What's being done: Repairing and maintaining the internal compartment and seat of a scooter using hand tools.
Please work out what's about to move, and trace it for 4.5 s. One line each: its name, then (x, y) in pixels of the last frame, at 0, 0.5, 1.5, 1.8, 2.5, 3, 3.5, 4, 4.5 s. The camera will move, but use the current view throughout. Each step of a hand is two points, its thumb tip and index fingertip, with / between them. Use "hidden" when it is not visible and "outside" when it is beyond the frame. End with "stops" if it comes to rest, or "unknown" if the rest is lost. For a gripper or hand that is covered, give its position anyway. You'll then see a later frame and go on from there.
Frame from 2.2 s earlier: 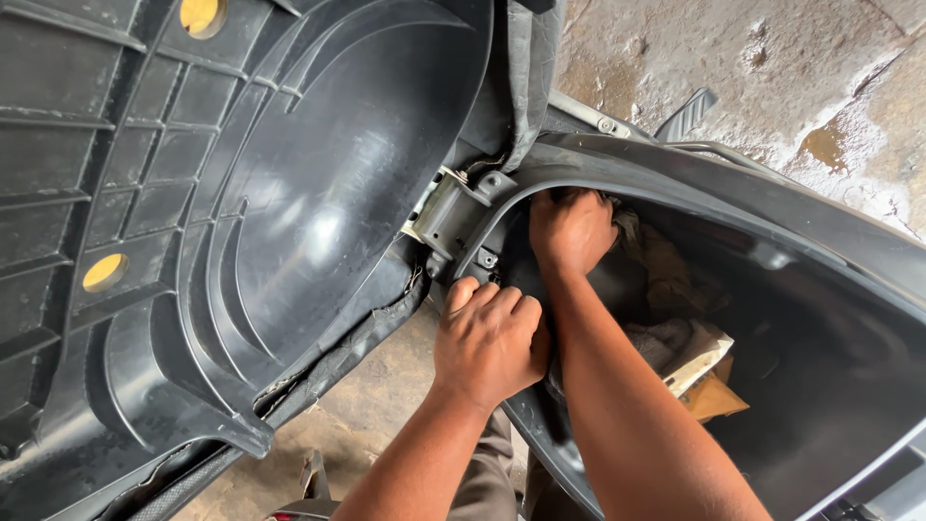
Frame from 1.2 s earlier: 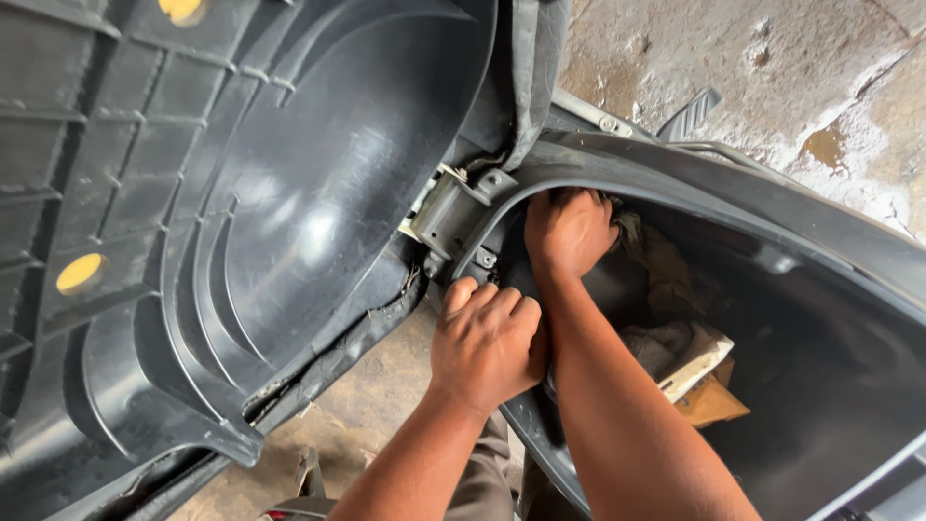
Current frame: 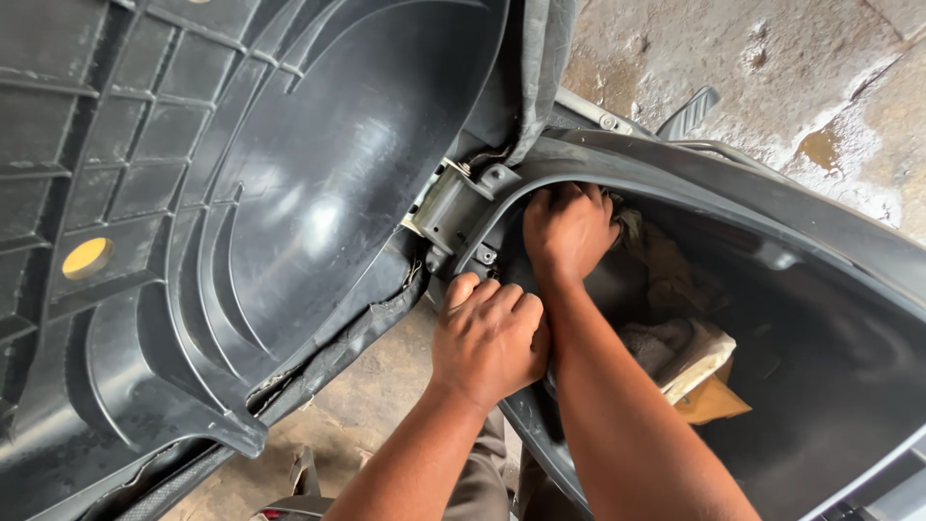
left hand: (532, 314)/(521, 328) (510, 294)/(502, 254) (461, 283)/(457, 247) (461, 283)/(458, 246) (477, 285)/(466, 247) (481, 285)/(468, 247) (483, 285)/(467, 248) (482, 283)/(467, 246) (471, 280)/(464, 246)
right hand: (547, 188)/(558, 187) (558, 200)/(565, 192) (610, 317)/(626, 310) (548, 202)/(572, 202) (512, 193)/(522, 189) (513, 193)/(525, 189) (514, 194)/(531, 190) (515, 194)/(533, 193) (513, 201)/(531, 198)

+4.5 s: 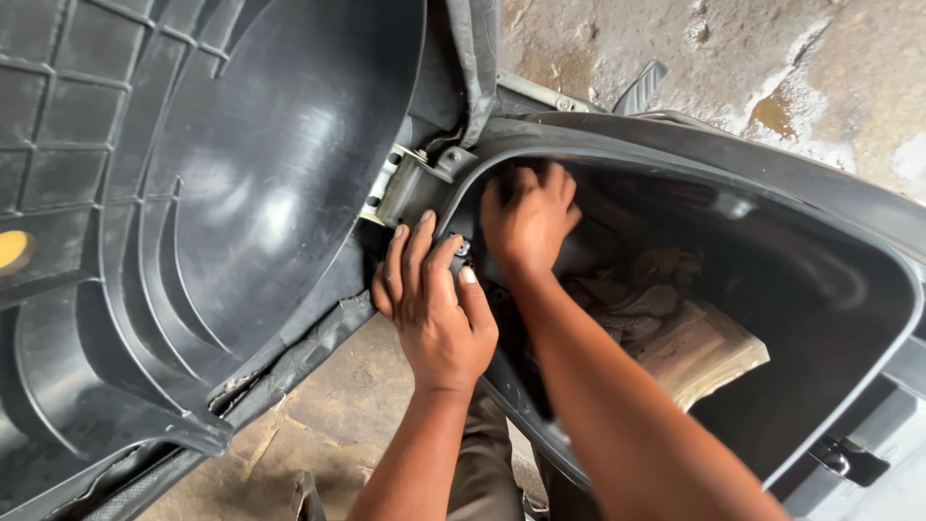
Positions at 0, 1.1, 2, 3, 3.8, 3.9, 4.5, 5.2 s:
right hand: (500, 194)/(516, 189) (473, 259)/(472, 245) (470, 262)/(469, 239) (473, 259)/(474, 243) (466, 263)/(464, 250) stops

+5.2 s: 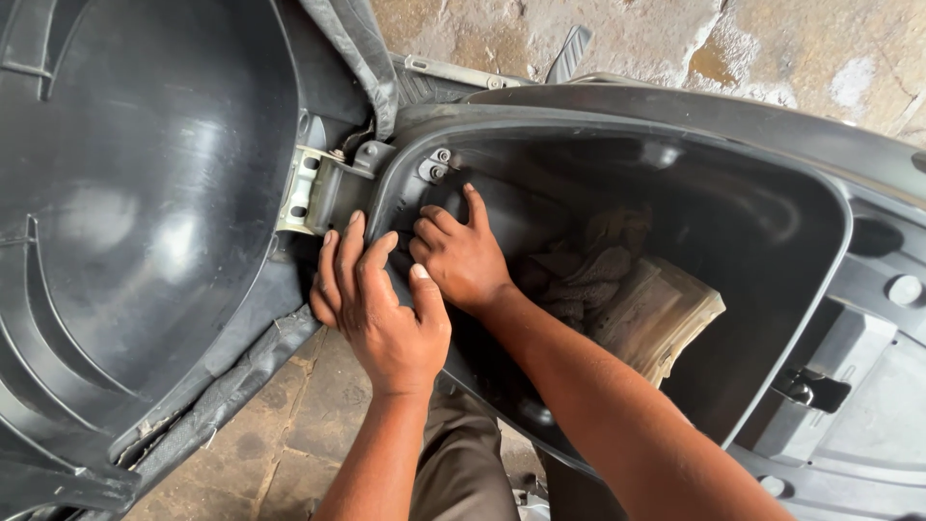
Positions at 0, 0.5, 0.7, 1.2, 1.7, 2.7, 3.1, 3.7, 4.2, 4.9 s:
dark grey cloth rag: (577, 281) (577, 281) (577, 281) (577, 281) (577, 281) (590, 294) (636, 350) (586, 205) stops
worn paper booklet: (658, 318) (658, 318) (658, 318) (658, 318) (658, 318) (658, 318) (664, 396) (640, 318) stops
left hand: (417, 268)/(391, 236) (416, 268)/(389, 236) (417, 267)/(390, 235) (415, 267)/(391, 234) (416, 267)/(390, 236) (400, 255)/(383, 223) (470, 295)/(466, 298) (536, 307)/(532, 310) (540, 316)/(537, 316) outside
right hand: (420, 261)/(420, 244) (421, 261)/(420, 248) (422, 261)/(422, 247) (422, 260)/(421, 245) (420, 262)/(420, 249) (496, 326)/(492, 305) (644, 333)/(619, 300) (606, 382)/(631, 333) outside outside

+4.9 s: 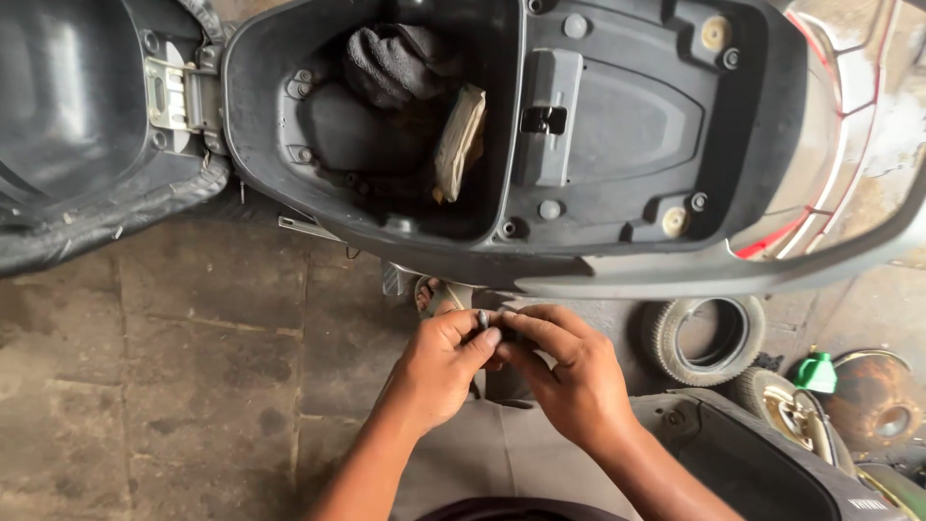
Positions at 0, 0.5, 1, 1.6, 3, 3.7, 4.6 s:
small metal bolt: (485, 320) (508, 242) hidden hidden hidden hidden hidden
left hand: (493, 330)/(504, 332) (499, 271)/(472, 244) (493, 260)/(475, 261) (470, 256)/(469, 260) (466, 263)/(470, 272) (472, 271)/(467, 276) (482, 279)/(471, 271)
right hand: (503, 350)/(508, 307) (520, 255)/(517, 233) (515, 250)/(523, 242) (505, 253)/(518, 245) (507, 259)/(523, 252) (506, 264)/(525, 258) (506, 261)/(535, 259)

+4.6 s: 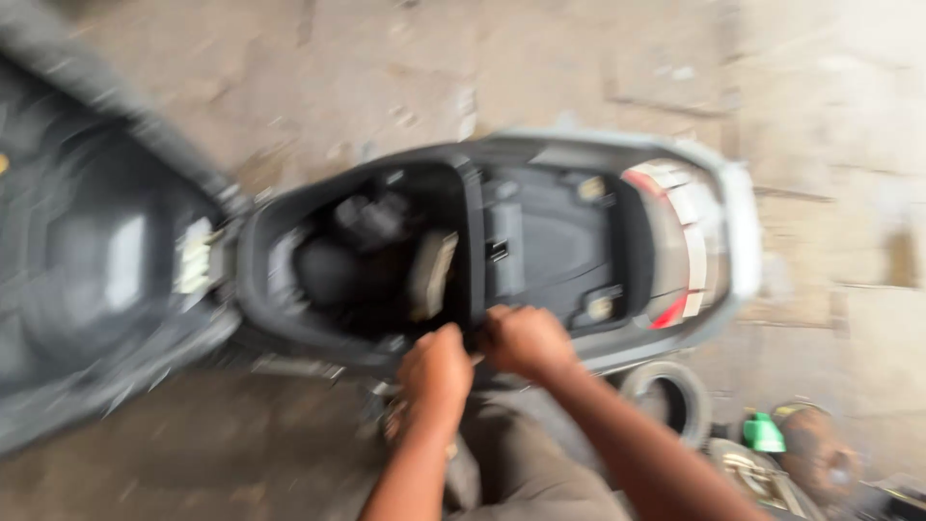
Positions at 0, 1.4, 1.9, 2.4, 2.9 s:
left hand: (463, 351)/(453, 347) (340, 290)/(274, 316) (317, 310)/(310, 336) stops
right hand: (480, 334)/(501, 329) (483, 159)/(481, 144) (478, 162)/(476, 151) (470, 160)/(470, 158) (462, 149)/(474, 152)

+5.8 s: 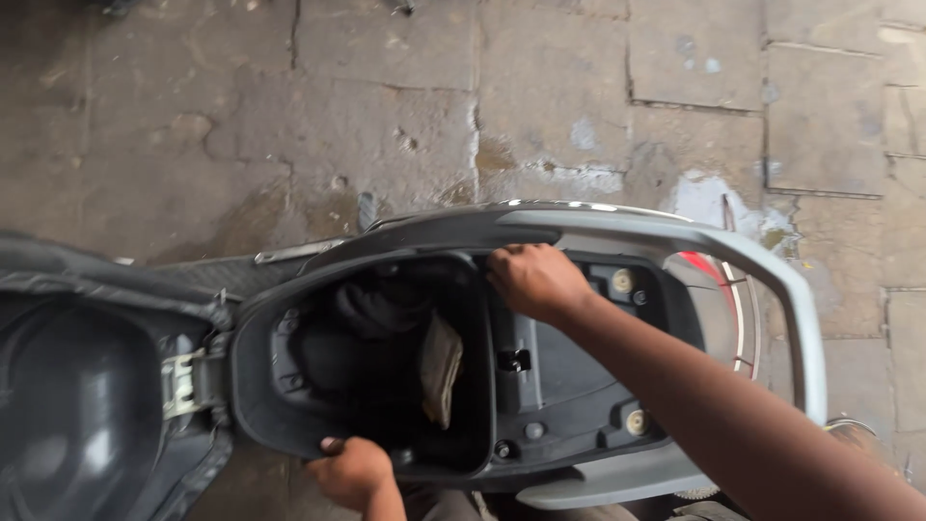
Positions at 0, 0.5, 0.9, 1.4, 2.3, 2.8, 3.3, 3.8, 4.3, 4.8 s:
metal T-handle socket wrench: hidden hidden hidden hidden (270, 433) (276, 509) outside outside outside outside
left hand: (322, 441)/(319, 467) (322, 443)/(318, 461) (313, 445)/(314, 459) outside unknown
right hand: (488, 278)/(497, 271) (493, 283)/(499, 274) (480, 288)/(484, 270) outside/(385, 518) (284, 447)/(280, 422) outside outside outside outside outside

